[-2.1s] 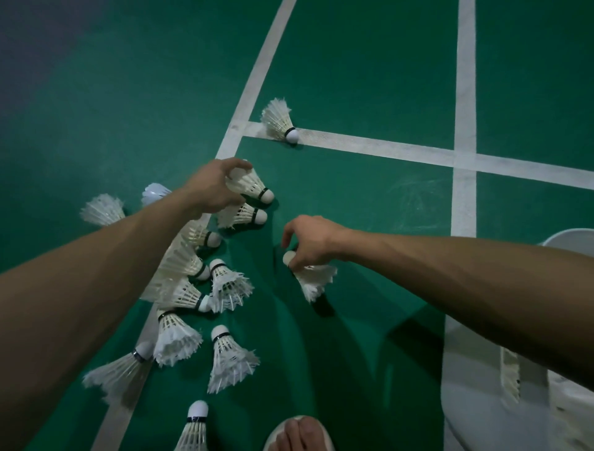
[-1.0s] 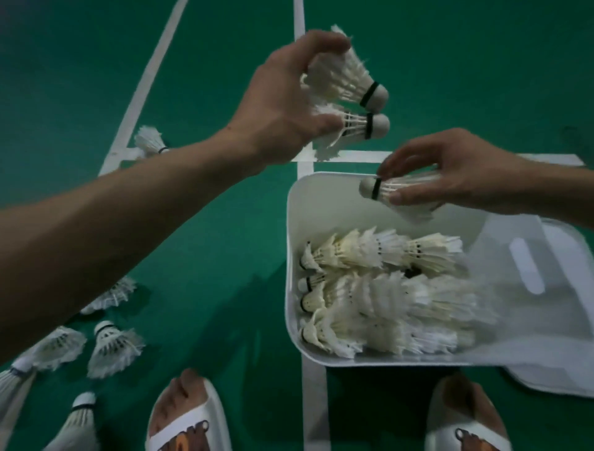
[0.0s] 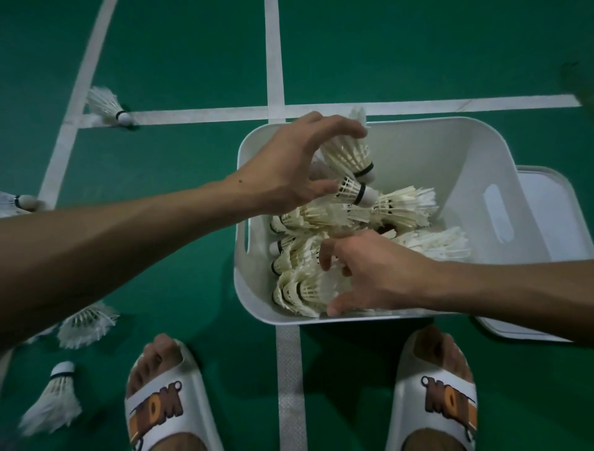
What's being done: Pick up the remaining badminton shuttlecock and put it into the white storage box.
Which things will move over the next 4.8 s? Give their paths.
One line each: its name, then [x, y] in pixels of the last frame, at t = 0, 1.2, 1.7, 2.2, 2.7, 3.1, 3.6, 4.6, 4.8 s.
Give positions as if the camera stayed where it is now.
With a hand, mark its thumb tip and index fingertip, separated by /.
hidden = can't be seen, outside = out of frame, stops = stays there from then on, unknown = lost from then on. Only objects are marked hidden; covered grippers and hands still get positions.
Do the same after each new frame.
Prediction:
white feather shuttlecock: [349, 153] [362, 186] [395, 199] [372, 251] [354, 283] [339, 289] [345, 287] stops
white feather shuttlecock: [351, 191] [337, 222] [330, 219] [326, 220] [331, 218] [331, 216] [341, 219] [407, 256] [406, 257]
left hand: [341, 187]/[361, 133] [333, 221]/[370, 184] [326, 220]/[343, 193] [319, 214]/[327, 191] [326, 213]/[331, 190] [325, 212]/[331, 190] [330, 215]/[337, 191] [337, 217]/[351, 187] [342, 214]/[351, 187]
right hand: [322, 310]/[318, 265] [348, 207]/[351, 143] [382, 222]/[364, 169] [358, 272]/[351, 224] [362, 309]/[339, 245] [350, 310]/[338, 253] [372, 242]/[365, 214] [398, 245]/[364, 219] [396, 243]/[355, 210]

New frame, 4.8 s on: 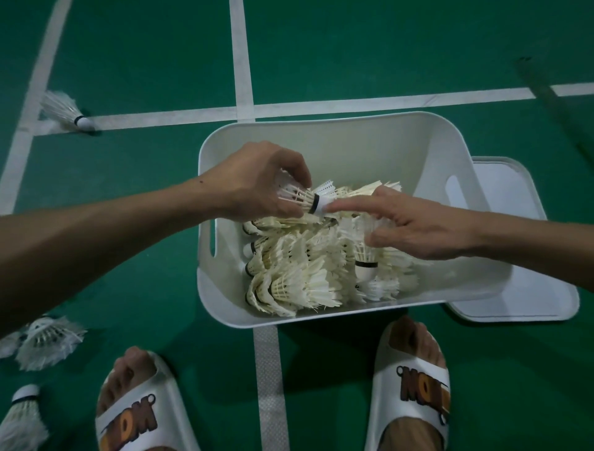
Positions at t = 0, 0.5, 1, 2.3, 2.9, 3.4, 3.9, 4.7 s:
white feather shuttlecock: [366, 251] [365, 264] [341, 278] [345, 280] stops
white feather shuttlecock: [303, 198] [301, 200] [299, 203] [366, 210] [376, 231] [373, 238] [375, 257] [362, 277]
left hand: [308, 212]/[316, 184] [307, 210]/[313, 186] [304, 212]/[312, 189] [346, 233]/[362, 189] [340, 287]/[364, 239] [349, 263]/[353, 244] [345, 286]/[356, 251] [354, 262]/[357, 253]
right hand: [362, 238]/[320, 208] [360, 267]/[352, 238] [344, 304]/[336, 251] [366, 243]/[356, 173] [369, 240]/[362, 217] [379, 243]/[392, 258] [377, 277]/[352, 237] [371, 297]/[362, 259]

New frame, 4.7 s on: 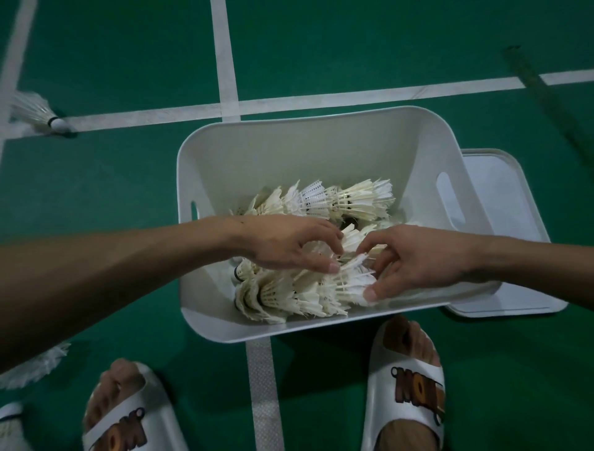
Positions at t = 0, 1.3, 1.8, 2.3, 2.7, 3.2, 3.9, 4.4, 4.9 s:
white feather shuttlecock: hidden hidden [14, 286] [14, 286] [14, 286] [27, 281] [199, 80] [380, 189] [393, 236]
white feather shuttlecock: hidden hidden hidden outside outside outside [91, 81] [308, 179] [305, 195]
white feather shuttlecock: hidden hidden outside outside outside outside [105, 128] [311, 219] [316, 231]
white feather shuttlecock: hidden hidden hidden hidden hidden hidden [52, 149] [271, 216] [282, 231]
left hand: [343, 267]/[347, 255] [298, 222]/[305, 185] [104, 172]/[102, 135] outside outside outside [72, 136]/[43, 35] [310, 211]/[334, 159] [306, 227]/[324, 179]
right hand: [362, 303]/[353, 261] [296, 208]/[300, 178] [101, 171]/[108, 121] [17, 300]/[12, 255] outside outside/[2, 270] [176, 114]/[173, 58] [372, 208]/[366, 169] [395, 254]/[378, 226]

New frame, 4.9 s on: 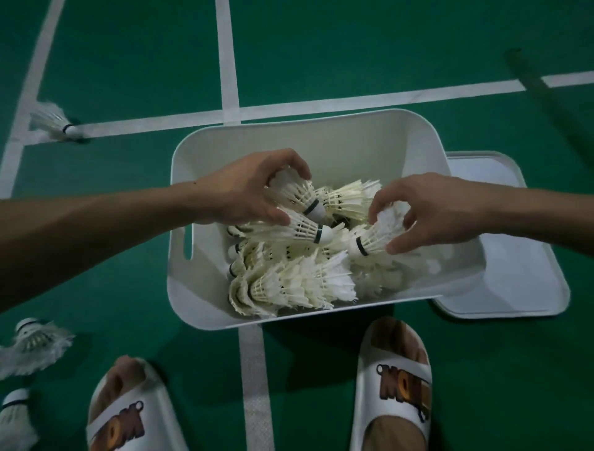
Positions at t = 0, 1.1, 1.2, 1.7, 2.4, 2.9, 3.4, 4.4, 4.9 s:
white feather shuttlecock: [379, 233] [344, 277] [349, 273] [361, 267] [361, 267] [361, 267] hidden hidden hidden
white feather shuttlecock: [297, 194] [313, 195] [313, 195] [319, 180] [321, 180] [321, 188] [320, 191] [306, 166] [321, 175]
white feather shuttlecock: [304, 229] [317, 228] [318, 228] [336, 213] [388, 199] [394, 224] [375, 259] [371, 270] [371, 270]
white feather shuttlecock: [271, 228] [283, 228] [283, 228] [301, 216] [317, 207] [316, 213] [316, 216] [305, 196] [318, 205]
left hand: [294, 224]/[311, 178] [308, 220]/[321, 172] [309, 220]/[322, 171] [322, 215]/[322, 161] [319, 216]/[330, 157] [319, 222]/[330, 167] [316, 225]/[328, 169] [296, 196]/[307, 144] [308, 210]/[323, 153]
right hand: [380, 250]/[365, 224] [353, 287]/[349, 260] [357, 290]/[348, 250] [335, 224]/[347, 197] [367, 200]/[378, 165] [377, 237]/[379, 214] [371, 291]/[357, 249] [365, 269]/[357, 232] [354, 242]/[360, 221]

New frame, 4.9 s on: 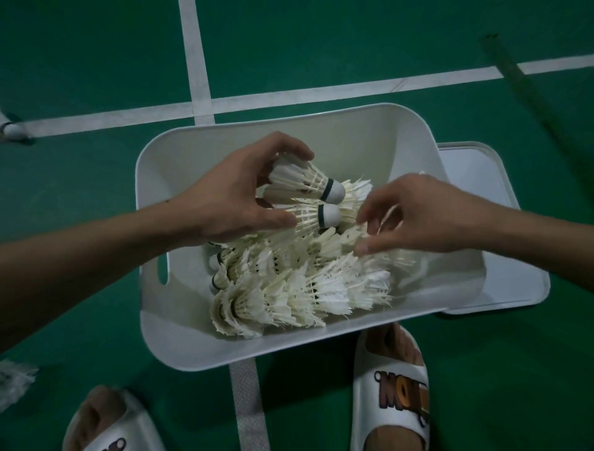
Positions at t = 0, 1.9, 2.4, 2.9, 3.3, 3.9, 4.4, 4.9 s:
white feather shuttlecock: [308, 179] hidden hidden [272, 266] [273, 269] [293, 258] [273, 214] [238, 258]
white feather shuttlecock: [309, 216] [405, 190] [390, 197] [391, 258] [396, 276] [391, 272] [391, 283] [391, 283]
right hand: [351, 256]/[353, 229] [372, 208]/[395, 163] [362, 215]/[371, 190] [376, 285]/[368, 248] [407, 305]/[368, 259] [378, 296]/[362, 250] [287, 225]/[290, 165] [241, 278]/[238, 220]

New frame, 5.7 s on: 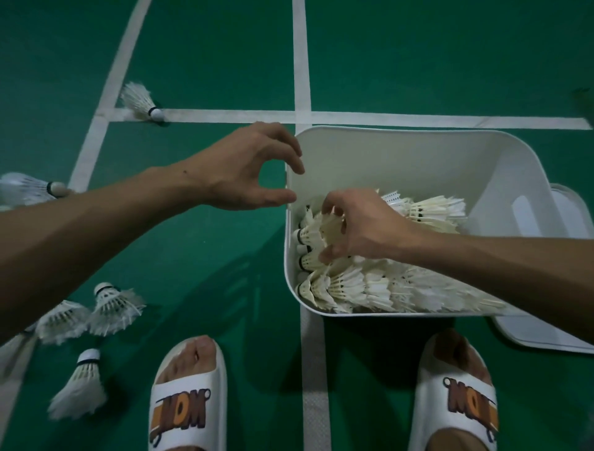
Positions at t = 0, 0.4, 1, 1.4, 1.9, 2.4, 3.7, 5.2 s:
white feather shuttlecock: [114, 309] [114, 309] [114, 309] [114, 309] [114, 309] [116, 305] [198, 210] [317, 106]
white feather shuttlecock: [63, 322] [63, 322] [63, 322] [63, 322] [63, 322] [63, 309] [157, 210] [249, 102]
white feather shuttlecock: [13, 350] [13, 350] [13, 350] [13, 350] [13, 350] [51, 346] [153, 249] [231, 158]
left hand: [301, 195]/[304, 176] [297, 199]/[303, 170] [284, 199]/[290, 159] [211, 223]/[212, 186] [81, 281]/[68, 248] [61, 293]/[49, 270] [163, 270]/[174, 200] [244, 138]/[278, 58]
right hand: [314, 260]/[319, 211] [319, 255]/[317, 209] [313, 220]/[315, 181] [208, 194]/[209, 165] [115, 290]/[118, 251] [90, 308]/[94, 281] [182, 224]/[184, 202] [300, 125]/[285, 71]

